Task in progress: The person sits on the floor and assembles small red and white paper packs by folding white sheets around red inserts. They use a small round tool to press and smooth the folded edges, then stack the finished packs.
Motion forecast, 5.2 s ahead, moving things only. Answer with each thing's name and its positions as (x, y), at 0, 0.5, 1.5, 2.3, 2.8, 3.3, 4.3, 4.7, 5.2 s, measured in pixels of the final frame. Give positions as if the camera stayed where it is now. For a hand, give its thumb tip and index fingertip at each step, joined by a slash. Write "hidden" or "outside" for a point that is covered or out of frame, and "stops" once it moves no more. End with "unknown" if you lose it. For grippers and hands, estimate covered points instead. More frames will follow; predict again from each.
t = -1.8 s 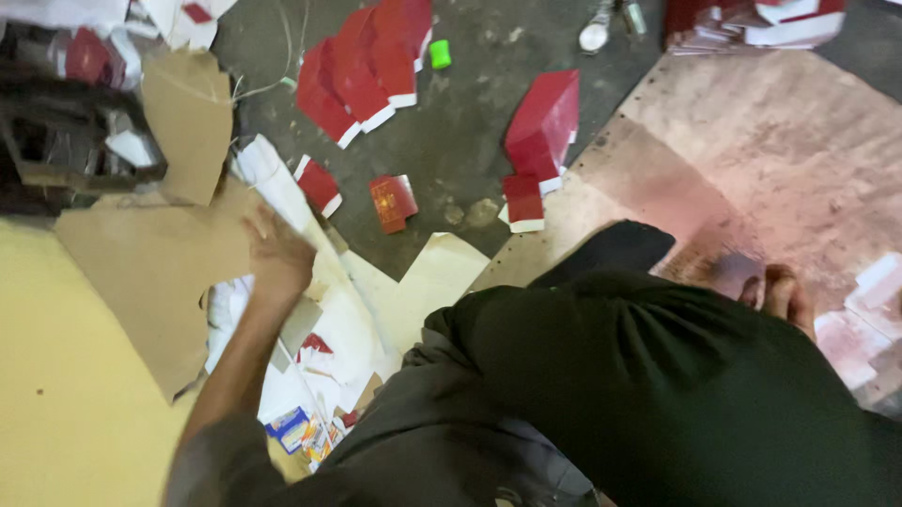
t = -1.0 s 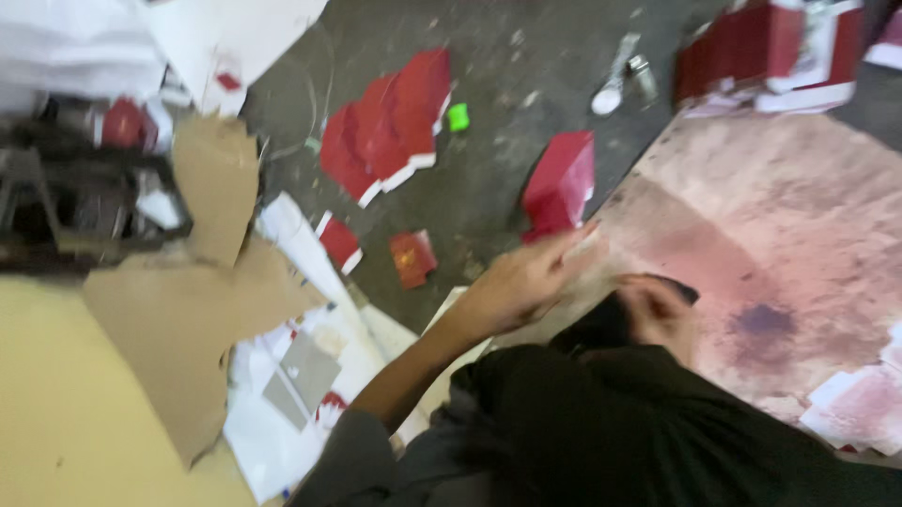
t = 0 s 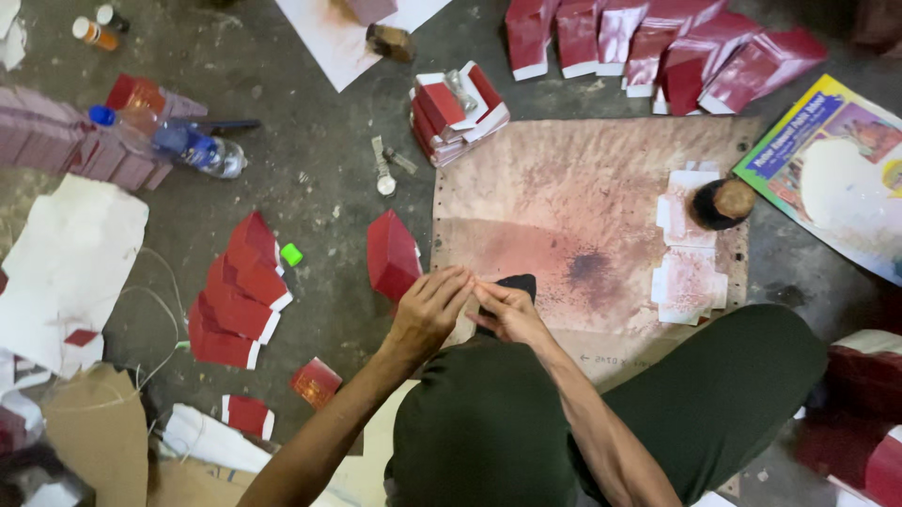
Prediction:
left hand: (457, 300)/(468, 277) (464, 305)/(478, 300) (492, 298)/(495, 262) (506, 298)/(530, 270) (551, 320)/(560, 295) (547, 307)/(555, 291) stops
right hand: (478, 291)/(466, 279) (482, 304)/(476, 301) (503, 278)/(492, 271) (525, 297)/(515, 285) (716, 491)/(720, 489) (725, 495)/outside outside outside outside

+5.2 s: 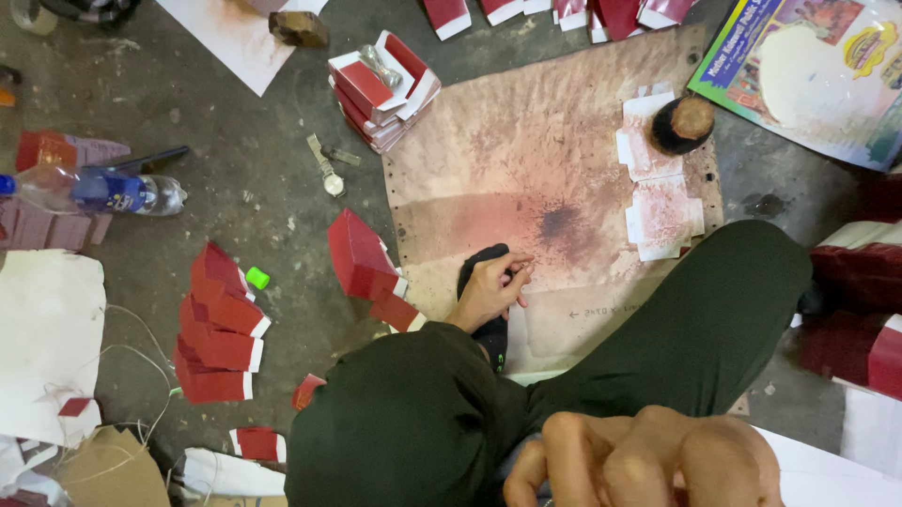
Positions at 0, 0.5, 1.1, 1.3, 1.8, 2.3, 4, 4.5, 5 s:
bundle of red and white paper blanks: hidden hidden hidden hidden hidden hidden (382, 108) (459, 136) (549, 169)
left hand: (530, 273)/(533, 259) (534, 273)/(537, 259) (346, 409)/(438, 352) (414, 353)/(464, 333) (433, 321)/(451, 310) (494, 245)/(490, 239) (339, 116)/(335, 116) (348, 105)/(345, 104) (419, 138)/(394, 104)
right hand: (745, 488)/outside (679, 426)/(632, 414) (545, 390)/(554, 383) (548, 358)/(548, 365) (515, 308)/(516, 286) (493, 210)/(494, 197) (387, 88)/(390, 92) unknown

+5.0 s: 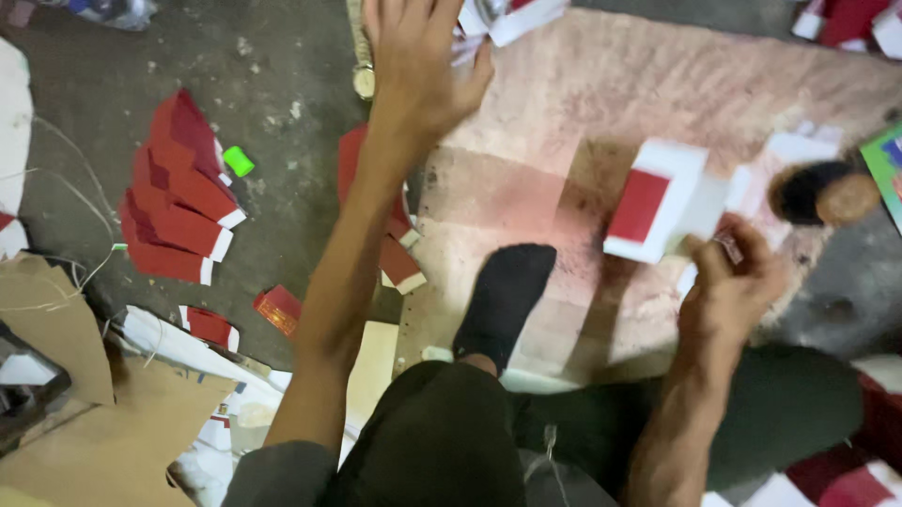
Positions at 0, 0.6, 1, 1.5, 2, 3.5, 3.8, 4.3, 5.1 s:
bundle of red and white paper blanks: (662, 201) (599, 223) (584, 223) (581, 232) (576, 237) (604, 250) (634, 256) stops
left hand: (516, 96)/(504, 32) (566, 230)/(599, 211) (559, 231)/(581, 197) (580, 218)/(593, 191) (574, 230)/(576, 210) (580, 260)/(575, 242) (612, 261)/(616, 239) (617, 258)/(618, 234) (619, 270)/(616, 228)
right hand: (689, 225)/(715, 198) (596, 240)/(655, 207) (571, 229)/(639, 201) (582, 221)/(600, 202) (579, 242)/(585, 231) (617, 262)/(625, 266) (631, 266)/(661, 269) (633, 259)/(671, 259) (625, 264)/(645, 263)

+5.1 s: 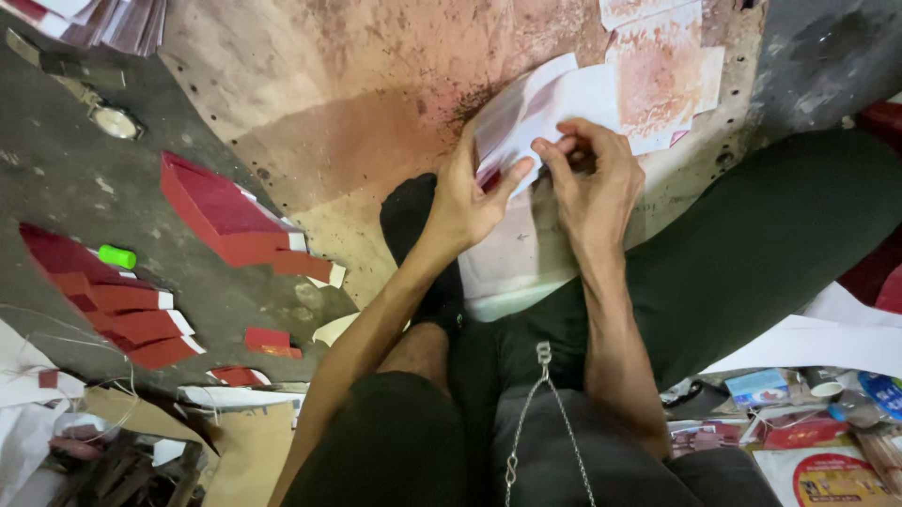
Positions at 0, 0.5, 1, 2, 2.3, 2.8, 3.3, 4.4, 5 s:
round dark tool with wooden top: hidden hidden hidden hidden outside hidden hidden (634, 83) (533, 154)
bundle of red and white paper blanks: (538, 120) (520, 120) (519, 95) (524, 88) (533, 93) (527, 94) (527, 89) (504, 91) (529, 85)
left hand: (526, 159)/(498, 104) (494, 194)/(524, 161) (492, 195)/(523, 158) (513, 161)/(529, 120) (510, 159)/(533, 111) (496, 155)/(525, 102) (523, 151)/(517, 104) (508, 149)/(542, 111) (499, 135)/(457, 37)
right hand: (539, 141)/(567, 123) (550, 129)/(599, 78) (542, 133)/(601, 62) (584, 89)/(701, 1) outside unknown

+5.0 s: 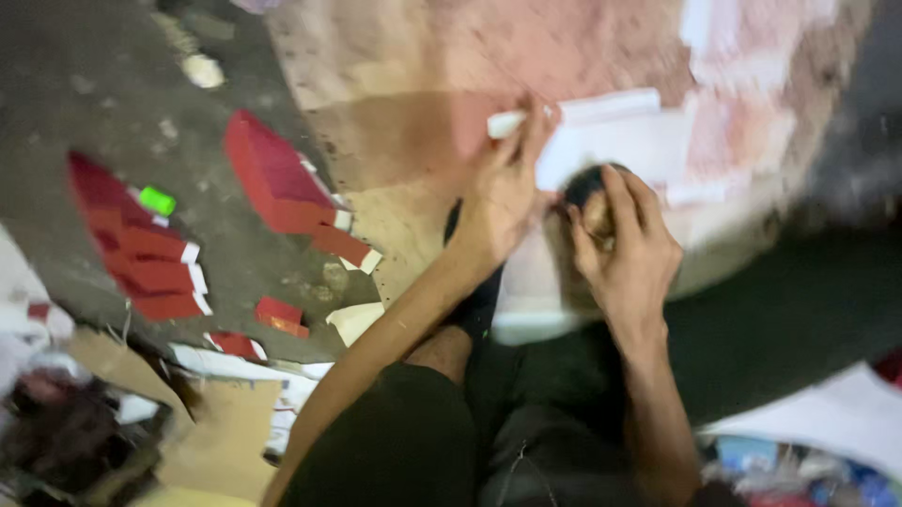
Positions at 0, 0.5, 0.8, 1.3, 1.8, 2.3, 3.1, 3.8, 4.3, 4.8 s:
round dark tool with wooden top: (598, 201) (584, 141) (617, 167) (688, 140) (657, 169) (675, 111) (641, 199) (687, 163) (597, 188) (895, 64)
bundle of red and white paper blanks: (589, 141) (573, 124) (570, 123) (566, 114) (574, 127) (571, 136) (584, 151) (569, 150) (589, 139) (601, 153)
left hand: (548, 179)/(537, 89) (542, 188)/(541, 118) (555, 196)/(563, 120) (538, 179)/(591, 149) (540, 185)/(592, 154) (550, 197)/(596, 151) (552, 180)/(592, 131) (550, 192)/(588, 154) (549, 187)/(551, 93) (552, 175)/(581, 122)
right hand: (575, 173)/(619, 129) (577, 185)/(601, 145) (603, 168)/(639, 126) (672, 146)/(711, 104) (647, 187)/(690, 146) (651, 142)/(713, 107) (613, 177)/(669, 148) (639, 156)/(716, 126) (580, 179)/(637, 144) unknown

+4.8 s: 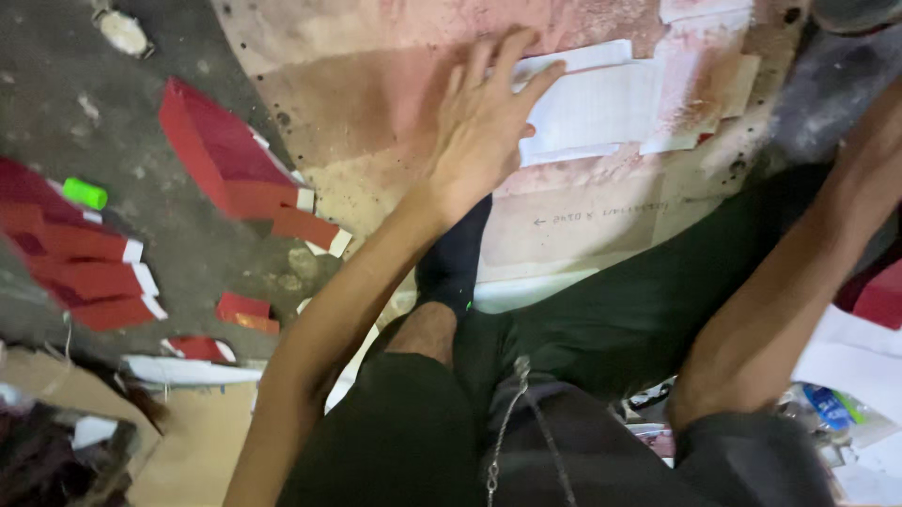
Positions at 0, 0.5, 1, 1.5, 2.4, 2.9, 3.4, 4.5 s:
bundle of red and white paper blanks: (575, 106) (578, 99) (618, 83) (598, 110) (594, 123) (510, 193) (530, 159) (476, 94)
thin bundle of red and white paper blanks: hidden (461, 72) (330, 36) stops
left hand: (524, 133)/(553, 71) (438, 71)/(426, 46) (559, 88)/(595, 9) (551, 101)/(580, 55) (561, 95)/(588, 68) (491, 214)/(495, 152) (476, 190)/(475, 153) (465, 161)/(450, 120)

